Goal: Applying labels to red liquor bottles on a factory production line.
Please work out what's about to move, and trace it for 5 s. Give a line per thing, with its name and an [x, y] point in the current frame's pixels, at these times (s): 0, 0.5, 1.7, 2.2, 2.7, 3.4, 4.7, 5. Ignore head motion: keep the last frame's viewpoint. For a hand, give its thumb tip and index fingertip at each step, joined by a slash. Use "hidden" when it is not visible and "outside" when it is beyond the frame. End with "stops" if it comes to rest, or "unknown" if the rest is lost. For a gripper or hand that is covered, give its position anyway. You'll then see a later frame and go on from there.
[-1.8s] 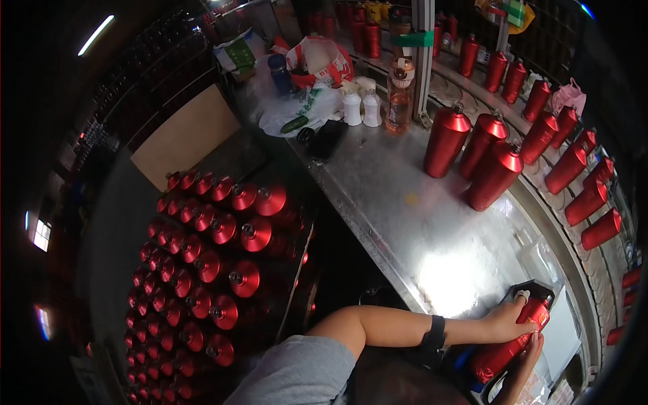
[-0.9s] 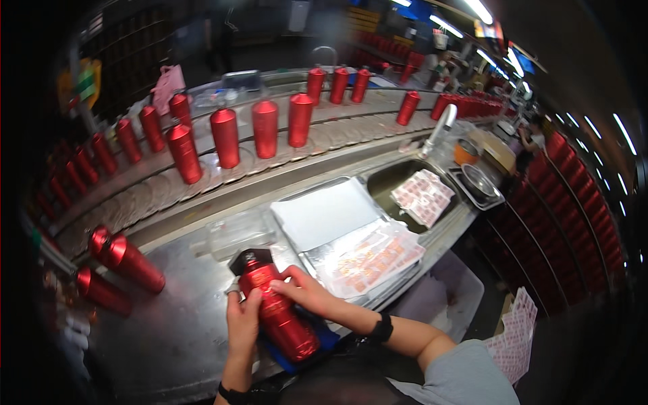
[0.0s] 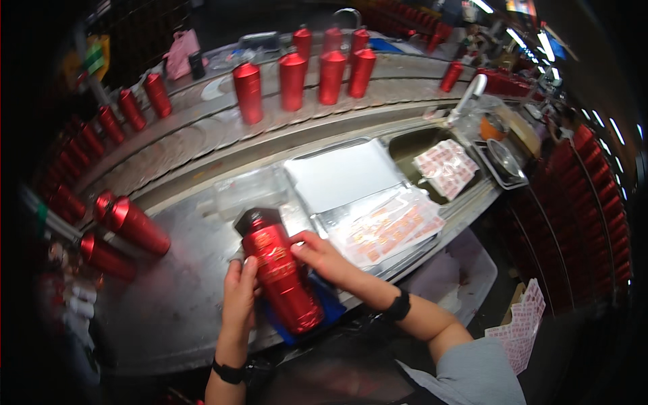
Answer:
left hand: [252, 258]/[255, 257] [267, 274]/[251, 251] [262, 272]/[255, 252] [267, 272]/[259, 252] [263, 250]/[245, 232] [258, 247]/[245, 227] [256, 233]/[250, 226] [253, 235]/[252, 227]
right hand: [292, 246]/[286, 244] [288, 271]/[294, 249] [283, 267]/[293, 247] [280, 272]/[296, 248] [283, 245]/[289, 236] [269, 236]/[284, 228] stops

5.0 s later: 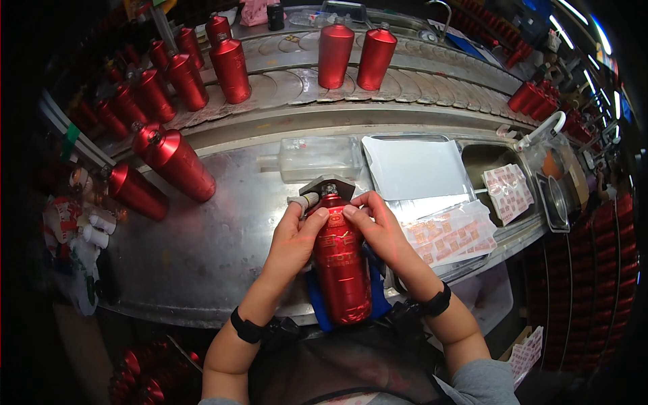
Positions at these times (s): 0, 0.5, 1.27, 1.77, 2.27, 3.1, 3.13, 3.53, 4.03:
red liquor bottle with gold lettering: [340, 259] [352, 264] [354, 265] [360, 268] [362, 266] [350, 268] [349, 268] [351, 268] [343, 265]
dark blue squeegee card: hidden hidden hidden hidden hidden [454, 188] [453, 188] [452, 183] [441, 176]
left hand: [324, 209]/[320, 198] [342, 209]/[335, 197] [342, 227]/[322, 199] [338, 240]/[319, 218] [342, 256]/[324, 228] [328, 271]/[317, 246] [329, 271]/[317, 246] [331, 272]/[320, 245] [322, 270]/[312, 239]
right hand: [343, 211]/[353, 207] [353, 215]/[362, 207] [360, 238]/[366, 211] [370, 247]/[372, 217] [376, 256]/[376, 227] [463, 175]/[470, 170] [462, 175]/[468, 172] [462, 170]/[462, 167] [444, 157]/[443, 156]

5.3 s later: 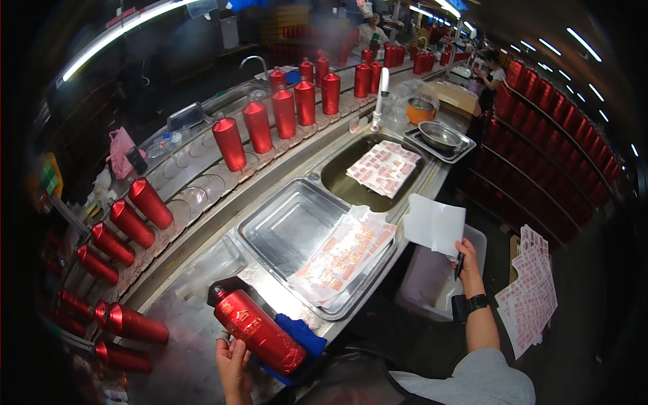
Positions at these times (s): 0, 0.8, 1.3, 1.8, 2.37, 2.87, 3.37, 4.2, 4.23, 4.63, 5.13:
white backing paper sheet: [434, 225] [430, 269] [430, 269] [430, 269] [430, 269] [430, 269] [430, 269] hidden hidden hidden hidden
left hand: [241, 340]/[235, 329] [241, 341]/[234, 329] [244, 342]/[232, 324] [239, 338]/[230, 324] [236, 336]/[232, 324] [235, 332]/[231, 320] [233, 339]/[229, 325] [243, 332]/[232, 320] [243, 332]/[232, 320] [245, 325]/[226, 313] [233, 334]/[231, 318]
right hand: [458, 238]/[456, 235] [408, 235]/[407, 229] [264, 322]/[267, 299] [259, 328]/[261, 307] [258, 322]/[262, 309] [255, 321]/[260, 307] [266, 317]/[262, 308] [263, 320]/[265, 306] [262, 321]/[265, 307] [258, 320]/[262, 304] [257, 315]/[262, 302]

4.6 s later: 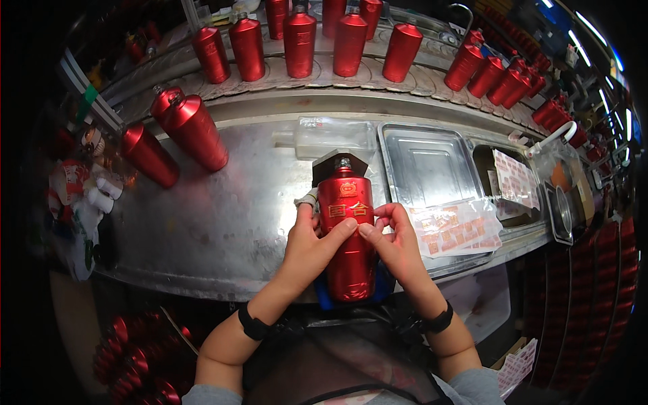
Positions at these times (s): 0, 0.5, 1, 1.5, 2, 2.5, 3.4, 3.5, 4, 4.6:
red liquor bottle with gold lettering: [347, 235] [352, 235] [352, 236] [346, 237] [346, 236] [339, 232] [328, 229] stops
dark blue squeegee card: hidden hidden hidden hidden hidden hidden hidden hidden [377, 210] [354, 168]
left hand: [350, 222]/[327, 193] [324, 220]/[326, 201] [337, 228]/[329, 201] [338, 207]/[321, 184] [324, 217]/[321, 193] [320, 214]/[320, 199] [321, 218]/[312, 190] [320, 219]/[311, 190] [334, 215]/[306, 178] [312, 209]/[295, 184]
right hand: [364, 227]/[377, 214] [368, 221]/[376, 212] [361, 227]/[376, 212] [361, 211]/[373, 202] [367, 209]/[370, 203] [350, 226]/[362, 205] [348, 217]/[355, 202] [345, 219]/[354, 204] [384, 201]/[381, 191] [342, 175]/[347, 158]

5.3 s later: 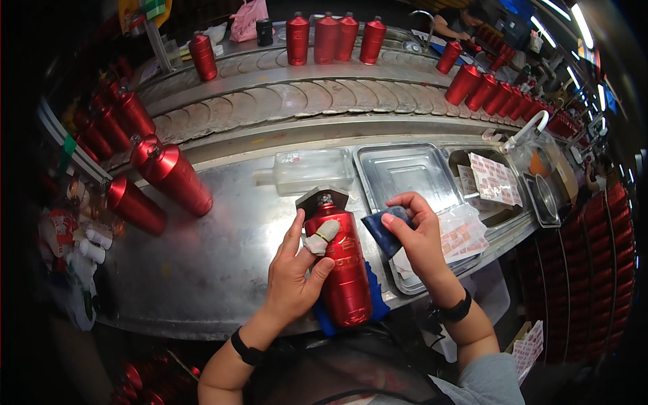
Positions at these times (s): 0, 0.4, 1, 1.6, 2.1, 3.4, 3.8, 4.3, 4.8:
red liquor bottle with gold lettering: [339, 265] [346, 266] [355, 268] [360, 271] stops
dark blue squeegee card: [388, 230] [392, 237] [399, 236] [391, 284] [352, 261] [400, 257] [398, 262] [396, 261] [400, 281]
left hand: [334, 260]/[324, 230] [339, 247]/[338, 222] [356, 256]/[357, 232] [324, 266]/[324, 242] [311, 262]/[306, 240] [377, 265]/[374, 241] [371, 286]/[360, 263] [346, 291]/[343, 264] [372, 286]/[365, 266]
right hand: [384, 218]/[387, 206] [389, 237]/[397, 212] [394, 240]/[403, 227] [400, 284]/[397, 276] [361, 272]/[353, 267] [401, 247]/[410, 238] [397, 251]/[406, 242] [401, 267]/[409, 258] [402, 285]/[405, 274]

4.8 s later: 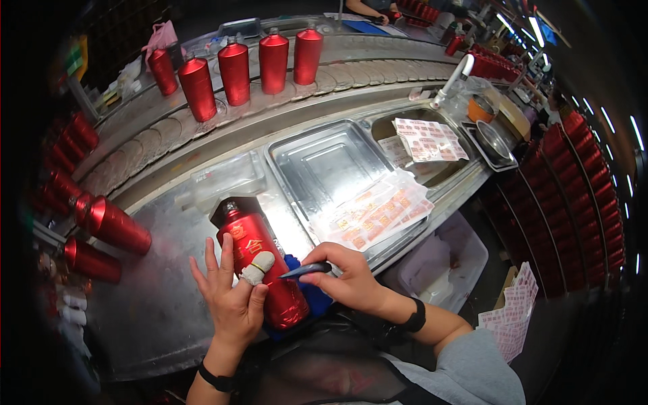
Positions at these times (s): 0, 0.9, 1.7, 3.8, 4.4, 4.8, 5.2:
dark blue squeegee card: [306, 270] hidden [426, 209] hidden hidden hidden hidden
small square gold decal: hidden hidden hidden [281, 288] [283, 287] [272, 287] [344, 222]
left hand: [268, 281]/[263, 262] [239, 242]/[233, 217] [238, 237]/[233, 223] [280, 300]/[240, 259] [276, 298]/[238, 261] [261, 297]/[233, 259] [236, 290]/[228, 256]
right hand: [310, 274]/[308, 262] [423, 205]/[425, 201] [421, 186]/[426, 185] [297, 299]/[306, 269] [292, 280]/[299, 268] [278, 288]/[284, 279] [351, 209]/[354, 206]

